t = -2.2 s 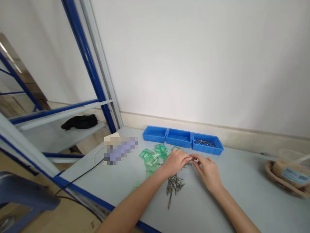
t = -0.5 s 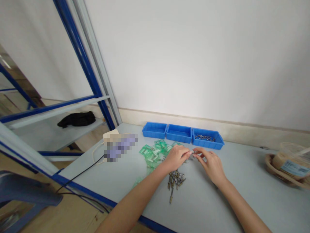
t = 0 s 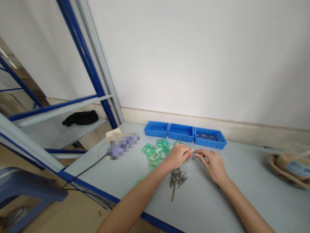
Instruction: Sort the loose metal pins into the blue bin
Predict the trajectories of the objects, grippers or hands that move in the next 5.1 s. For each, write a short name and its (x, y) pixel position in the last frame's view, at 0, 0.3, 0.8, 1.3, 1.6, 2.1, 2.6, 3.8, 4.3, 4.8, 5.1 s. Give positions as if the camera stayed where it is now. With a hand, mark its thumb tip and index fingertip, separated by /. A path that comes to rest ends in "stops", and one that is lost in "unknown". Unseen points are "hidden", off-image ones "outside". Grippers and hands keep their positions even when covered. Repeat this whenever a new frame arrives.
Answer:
small metal pin: (194, 153) (195, 152) (192, 156) (192, 155) (192, 155) (193, 154) (205, 132) hidden hidden hidden hidden
left hand: (192, 150)/(190, 158) (162, 124)/(165, 125) (118, 152)/(119, 144) (120, 152)/(119, 143) (114, 153)/(114, 145) (122, 152)/(122, 144) (136, 145)/(138, 141) (189, 156)/(188, 156) (189, 155)/(187, 158) (189, 154)/(185, 158) (189, 154)/(187, 156)
right hand: (196, 154)/(194, 154) (198, 152)/(196, 154) (194, 156)/(193, 157) (194, 156)/(193, 158) (194, 156)/(193, 157) (195, 155)/(194, 155) (206, 132)/(205, 134) (192, 154)/(190, 157) stops

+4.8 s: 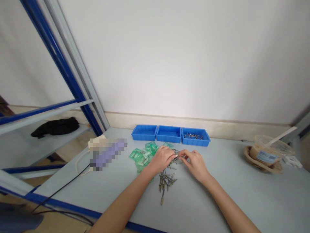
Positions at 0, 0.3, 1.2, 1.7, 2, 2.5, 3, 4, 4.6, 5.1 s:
small metal pin: (178, 155) (178, 155) (177, 154) (179, 155) (183, 142) hidden hidden hidden hidden hidden
left hand: (176, 156)/(174, 159) (176, 155)/(176, 157) (177, 156)/(175, 159) (177, 155)/(174, 160) (170, 147)/(170, 149) (170, 148)/(170, 152) (176, 158)/(174, 157) (178, 158)/(175, 159) (178, 158)/(176, 159) (176, 156)/(177, 157)
right hand: (179, 156)/(178, 156) (180, 155)/(178, 156) (180, 156)/(178, 155) (180, 157)/(179, 157) (186, 142)/(184, 144) (171, 170)/(172, 167) (180, 154)/(180, 156) stops

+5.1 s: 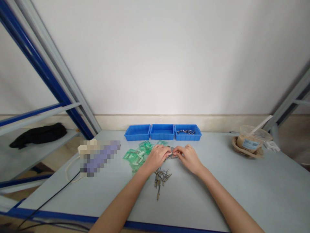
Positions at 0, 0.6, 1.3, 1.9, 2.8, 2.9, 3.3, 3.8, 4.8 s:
small metal pin: (172, 152) (172, 153) (172, 153) (172, 153) (172, 152) (171, 152) (171, 153) (172, 153) (168, 168)
left hand: (170, 152)/(171, 154) (171, 153)/(169, 157) (172, 154)/(169, 157) (171, 153)/(169, 155) (170, 152)/(170, 152) (170, 152)/(170, 154) (169, 152)/(169, 155) (171, 152)/(169, 155) (166, 148)/(164, 153)
right hand: (174, 152)/(173, 154) (173, 154)/(172, 155) (174, 152)/(173, 153) (173, 153)/(173, 153) (173, 153)/(173, 154) (173, 153)/(172, 153) (172, 154)/(172, 154) (173, 153)/(172, 153) (168, 169)/(169, 169)

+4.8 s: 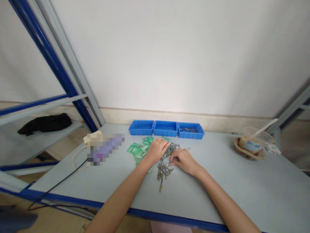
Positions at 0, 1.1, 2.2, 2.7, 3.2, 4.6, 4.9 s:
small metal pin: (170, 163) (186, 130) hidden hidden hidden hidden hidden
small metal pin: hidden hidden hidden hidden (171, 160) (172, 156) (173, 152)
bunch of loose metal pins: (164, 171) (164, 171) (164, 171) (164, 171) (164, 171) (163, 163) (165, 161)
left hand: (170, 144)/(167, 148) (116, 126)/(117, 126) (97, 162)/(98, 156) (95, 162)/(96, 156) (98, 163)/(99, 158) (164, 188)/(168, 172) (170, 161)/(171, 153)
right hand: (170, 164)/(171, 164) (190, 132)/(188, 132) (178, 149)/(175, 149) (170, 161)/(167, 164) (173, 157)/(173, 161) (174, 155)/(175, 157) (175, 152)/(174, 153)

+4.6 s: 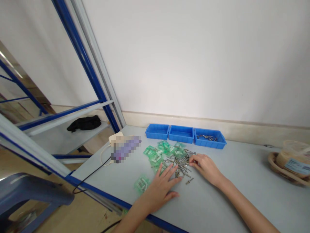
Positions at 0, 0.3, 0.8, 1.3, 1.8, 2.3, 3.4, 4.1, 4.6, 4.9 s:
small metal pin: (188, 164) (188, 160) (194, 153) stops
left hand: (178, 197)/(183, 180) (185, 169)/(186, 161) (194, 155)/(193, 155) (193, 154)/(190, 156) (192, 153)/(190, 156) (194, 154)/(192, 156) (194, 153)/(193, 157) (193, 152)/(191, 159) (194, 153)/(193, 155) (193, 152)/(191, 158)
right hand: (190, 162)/(191, 165) (191, 160)/(189, 161) (196, 152)/(196, 153) (196, 154)/(194, 155) (197, 154)/(194, 154) (197, 154)/(196, 156) (197, 153)/(195, 153) (197, 153)/(196, 154) stops

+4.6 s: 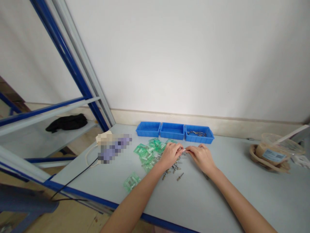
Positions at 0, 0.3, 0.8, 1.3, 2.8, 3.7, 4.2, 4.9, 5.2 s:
left hand: (184, 150)/(183, 152) (183, 149)/(181, 154) (182, 148)/(183, 150) (183, 149)/(183, 152) (177, 142)/(176, 149) (183, 149)/(181, 153) (184, 151)/(184, 153) (183, 150)/(181, 156) (184, 151)/(184, 153)
right hand: (187, 150)/(186, 152) (186, 150)/(186, 151) (187, 149)/(186, 151) (188, 149)/(186, 151) (176, 167)/(175, 163) (181, 158)/(179, 156) (186, 151)/(184, 148) (187, 152)/(186, 153) (188, 151)/(186, 153)

